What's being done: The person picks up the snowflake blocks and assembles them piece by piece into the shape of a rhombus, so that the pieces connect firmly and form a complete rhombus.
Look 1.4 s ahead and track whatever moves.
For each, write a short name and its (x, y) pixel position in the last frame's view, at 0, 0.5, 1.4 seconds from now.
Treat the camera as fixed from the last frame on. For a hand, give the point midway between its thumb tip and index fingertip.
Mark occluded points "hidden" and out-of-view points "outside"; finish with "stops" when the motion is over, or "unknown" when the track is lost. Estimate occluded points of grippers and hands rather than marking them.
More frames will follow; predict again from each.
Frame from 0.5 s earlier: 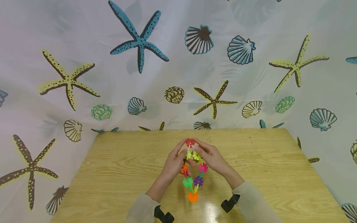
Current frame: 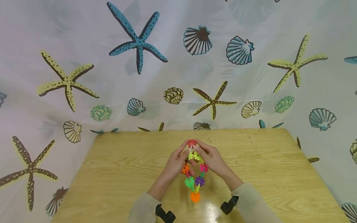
left hand: (179, 141) (178, 149) (177, 151)
right hand: (184, 140) (186, 135) (188, 148)

